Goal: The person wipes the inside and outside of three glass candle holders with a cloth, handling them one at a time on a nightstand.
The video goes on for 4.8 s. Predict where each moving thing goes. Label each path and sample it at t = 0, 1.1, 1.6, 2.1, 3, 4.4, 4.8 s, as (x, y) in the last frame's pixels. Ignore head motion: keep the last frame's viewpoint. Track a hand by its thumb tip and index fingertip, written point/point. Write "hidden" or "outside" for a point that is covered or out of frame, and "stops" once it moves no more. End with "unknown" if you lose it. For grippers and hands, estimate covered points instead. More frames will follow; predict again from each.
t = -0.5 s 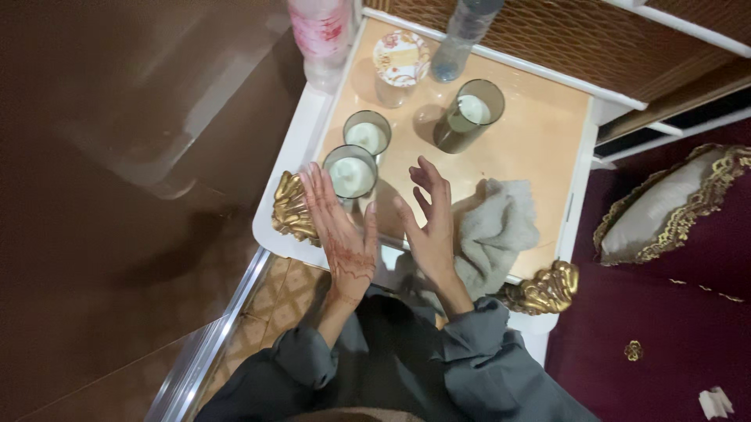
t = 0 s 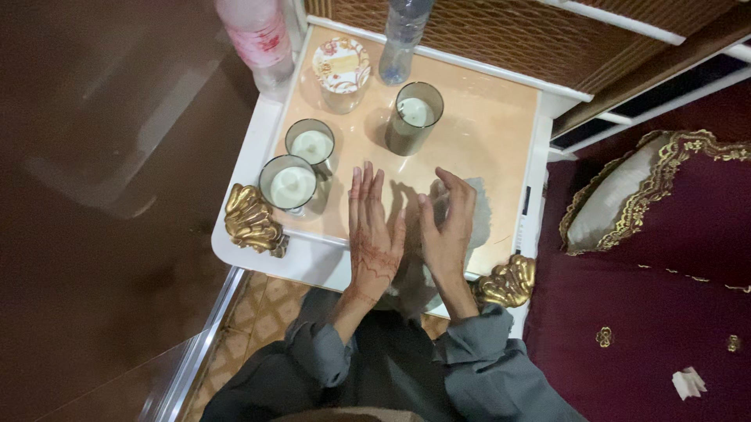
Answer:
smoked glass candle holder: (413, 118) (418, 121) (418, 150) (416, 167) (415, 172) (428, 184) (413, 179)
grey cloth: (452, 240) (427, 249) (425, 248) (423, 250) (423, 247) (426, 255) (421, 256)
left hand: (402, 210)/(378, 170) (435, 142)/(396, 102) (434, 173)/(398, 120) (433, 183)/(388, 136) (432, 188)/(386, 147) (426, 212)/(439, 157) (422, 211)/(435, 159)
right hand: (423, 199)/(440, 171) (441, 210)/(448, 192) (448, 206)/(448, 190) (443, 204)/(459, 182) (453, 198)/(461, 191) (427, 219)/(427, 204) (420, 211)/(429, 201)

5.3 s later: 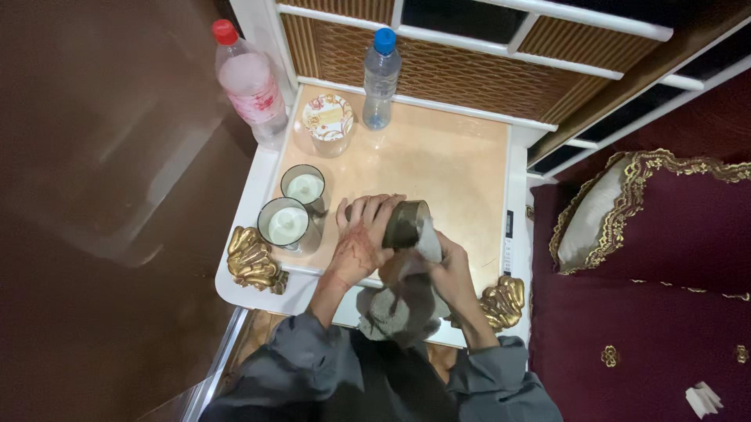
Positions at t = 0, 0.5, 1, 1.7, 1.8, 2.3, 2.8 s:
left hand: (395, 254)/(401, 196) (394, 246)/(410, 189) (389, 238)/(415, 191) (405, 250)/(408, 197) (403, 254)/(404, 196) (408, 258)/(409, 201) (401, 253)/(404, 199)
right hand: (419, 258)/(412, 233) (424, 248)/(421, 234) (424, 242)/(422, 235) (424, 247)/(425, 239) (424, 250)/(423, 243) (427, 247)/(425, 239) (442, 238)/(434, 226)

